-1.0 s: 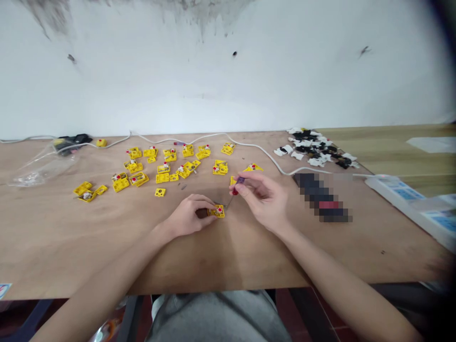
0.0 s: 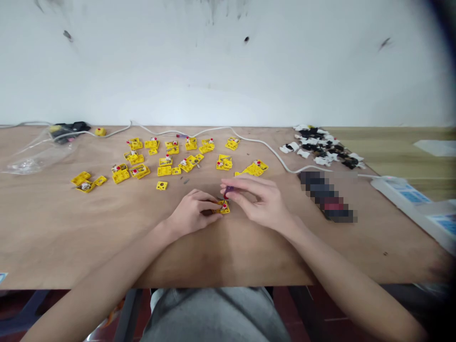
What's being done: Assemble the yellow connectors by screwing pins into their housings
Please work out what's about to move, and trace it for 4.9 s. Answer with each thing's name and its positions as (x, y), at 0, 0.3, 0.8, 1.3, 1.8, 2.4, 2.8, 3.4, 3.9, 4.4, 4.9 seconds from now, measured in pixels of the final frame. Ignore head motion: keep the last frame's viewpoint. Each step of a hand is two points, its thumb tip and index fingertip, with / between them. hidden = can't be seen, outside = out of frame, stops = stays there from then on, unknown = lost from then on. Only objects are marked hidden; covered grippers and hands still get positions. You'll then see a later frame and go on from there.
yellow connector housing with red button: (222, 206) (222, 207) (223, 207) (223, 208) (223, 208) (223, 208) (222, 208) (222, 207) (205, 208) stops
purple and red handled screwdriver: (227, 193) (227, 194) (228, 195) (228, 195) (225, 196) (224, 197) (233, 187) (248, 176) (243, 192) stops
left hand: (222, 216)/(223, 211) (222, 215)/(223, 210) (222, 216)/(223, 211) (222, 215)/(225, 211) (221, 214)/(224, 212) (221, 214)/(224, 215) (221, 214)/(226, 212) (221, 215)/(226, 213) (201, 213)/(210, 197) (194, 208)/(208, 188) (188, 200)/(194, 198)
right hand: (230, 192)/(221, 184) (225, 195)/(218, 186) (232, 195)/(217, 187) (231, 193)/(219, 194) (229, 193)/(217, 194) (227, 195)/(215, 200) (235, 184)/(227, 179) (242, 179)/(236, 170) (235, 193)/(230, 189) stops

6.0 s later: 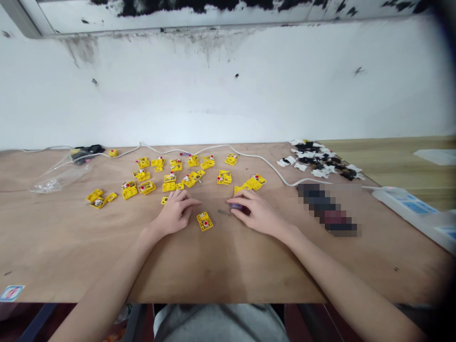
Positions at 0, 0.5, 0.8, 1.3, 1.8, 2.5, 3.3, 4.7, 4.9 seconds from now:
yellow connector housing with red button: (204, 221) (215, 230) (218, 233) stops
left hand: (191, 208)/(201, 205) (209, 239)/(209, 225) (216, 231)/(215, 220) (215, 219)/(214, 223) (216, 220)/(211, 223) (218, 219)/(217, 211) (217, 217)/(220, 217) (188, 199)/(190, 196) (187, 201)/(189, 202)
right hand: (233, 209)/(226, 203) (230, 211)/(228, 214) (228, 211)/(226, 216) (228, 215)/(222, 216) (228, 220)/(223, 219) (222, 219)/(222, 220) (221, 215)/(221, 216) (229, 219)/(225, 218) (229, 217)/(227, 216)

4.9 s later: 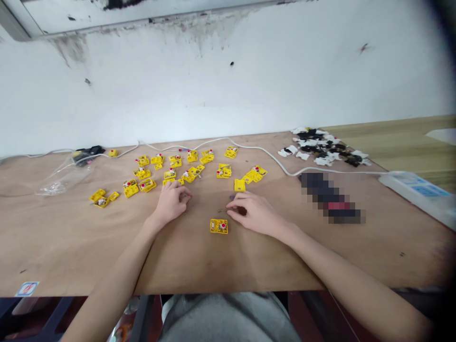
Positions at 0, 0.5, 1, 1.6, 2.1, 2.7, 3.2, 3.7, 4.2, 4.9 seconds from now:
thin metal pin: hidden (226, 198) (231, 220) (230, 229) stops
left hand: (188, 196)/(190, 198) (225, 199)/(226, 198) (221, 233)/(228, 212) (225, 236)/(227, 221) (225, 236)/(226, 223) (225, 236)/(225, 226) (225, 236)/(225, 227) (227, 236)/(224, 227) (227, 237)/(223, 227) (218, 218)/(220, 209)
right hand: (230, 210)/(228, 209) (229, 203)/(226, 201) (237, 222)/(232, 223) (235, 230)/(229, 232) (236, 232)/(227, 235) (237, 231)/(228, 232) (238, 232)/(228, 236) (240, 233)/(228, 235) (239, 234)/(228, 237) (232, 210)/(231, 212)

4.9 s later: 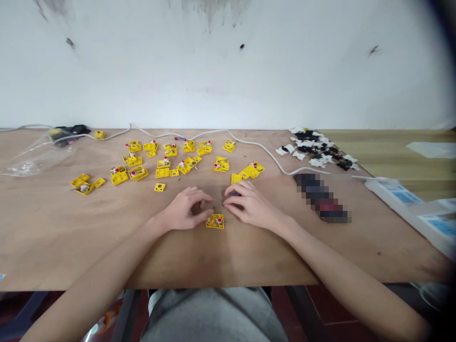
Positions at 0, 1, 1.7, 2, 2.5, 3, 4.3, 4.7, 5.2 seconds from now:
small yellow cover plate with hole: (160, 187) (160, 187) (160, 187) (160, 187) (160, 187) (160, 187) (160, 187) (160, 187) (169, 195)
left hand: (213, 213)/(216, 203) (216, 218)/(215, 220) (218, 217)/(216, 217) (221, 211)/(216, 211) (218, 230)/(221, 214) (218, 227)/(218, 223) (165, 182)/(164, 183) (146, 192)/(159, 185) (170, 187)/(168, 186)
right hand: (227, 205)/(226, 207) (230, 221)/(223, 225) (235, 224)/(222, 227) (237, 198)/(226, 195) (234, 194)/(226, 189) (232, 216)/(228, 219) (240, 200)/(229, 200) stops

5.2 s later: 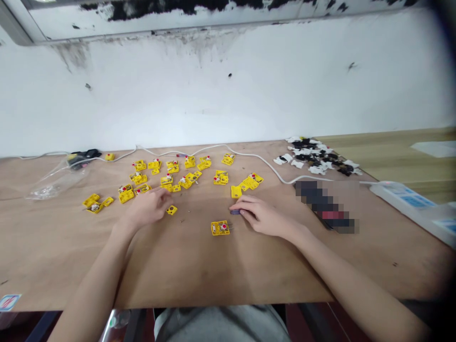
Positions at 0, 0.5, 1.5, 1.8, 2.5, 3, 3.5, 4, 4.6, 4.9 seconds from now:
yellow connector housing with red button: (220, 228) (220, 228) (221, 227) (221, 228) (220, 228) (209, 231) stops
small yellow cover plate with hole: (172, 210) (205, 217) (224, 226) (224, 227) (223, 227) (212, 230) stops
left hand: (173, 202)/(171, 201) (208, 222)/(208, 213) (229, 236)/(228, 223) (219, 227)/(217, 203) (168, 193)/(169, 192) (179, 208)/(184, 206) (184, 210)/(186, 211) (181, 207)/(186, 204) (187, 211)/(188, 212) (171, 196)/(173, 195)
right hand: (241, 211)/(230, 212) (241, 210)/(229, 211) (238, 212)/(228, 210) (234, 217)/(227, 211) (225, 231)/(221, 225) (229, 211)/(222, 205) (235, 211)/(232, 208) (234, 213)/(227, 213) stops

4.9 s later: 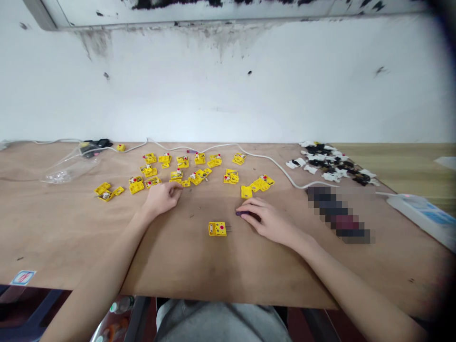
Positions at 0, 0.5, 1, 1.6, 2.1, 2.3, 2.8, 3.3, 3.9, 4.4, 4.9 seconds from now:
purple and red handled screwdriver: (247, 214) (268, 187) (252, 195) (248, 201) (247, 201) (246, 200) (243, 192) (243, 198) stops
left hand: (181, 191)/(182, 190) (193, 194)/(193, 196) (211, 210)/(209, 214) (215, 210)/(213, 215) (216, 210)/(214, 214) (216, 210)/(214, 214) (216, 206)/(218, 211) (202, 212)/(206, 212) (210, 215)/(214, 214) (224, 220)/(223, 224) (222, 214)/(223, 217)
right hand: (243, 214)/(236, 213) (267, 191)/(263, 183) (268, 192)/(270, 188) (262, 196)/(265, 191) (260, 198)/(266, 194) (258, 198)/(265, 192) (256, 186)/(260, 177) (246, 192)/(248, 183) (248, 192)/(250, 183) (250, 190)/(253, 181) (253, 189)/(259, 181)

